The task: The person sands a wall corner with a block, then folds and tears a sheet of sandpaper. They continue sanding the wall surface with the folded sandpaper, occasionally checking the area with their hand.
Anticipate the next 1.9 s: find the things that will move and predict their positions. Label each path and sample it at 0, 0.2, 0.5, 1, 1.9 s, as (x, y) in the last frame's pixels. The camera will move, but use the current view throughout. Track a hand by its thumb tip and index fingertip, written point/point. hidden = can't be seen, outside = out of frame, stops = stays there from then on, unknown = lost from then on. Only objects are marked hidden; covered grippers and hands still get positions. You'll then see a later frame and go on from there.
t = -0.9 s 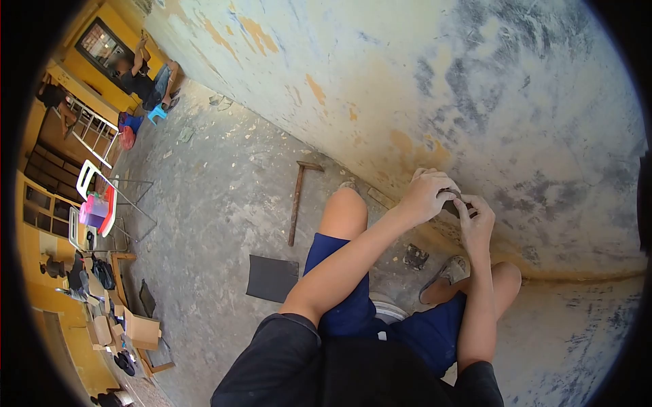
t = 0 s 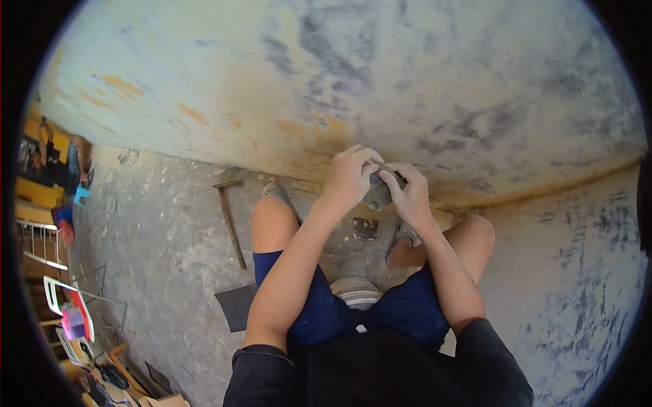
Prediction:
small folded sandpaper piece: (378, 190) (392, 186) (412, 194) (424, 183) (434, 186)
left hand: (373, 165)/(378, 161) (385, 168)/(387, 166) (407, 183)/(406, 181) (420, 173)/(419, 176) (433, 180)/(437, 176)
right hand: (386, 172)/(387, 165) (397, 174)/(399, 172) (415, 186)/(419, 188) (429, 177)/(432, 180) (432, 172)/(437, 178)

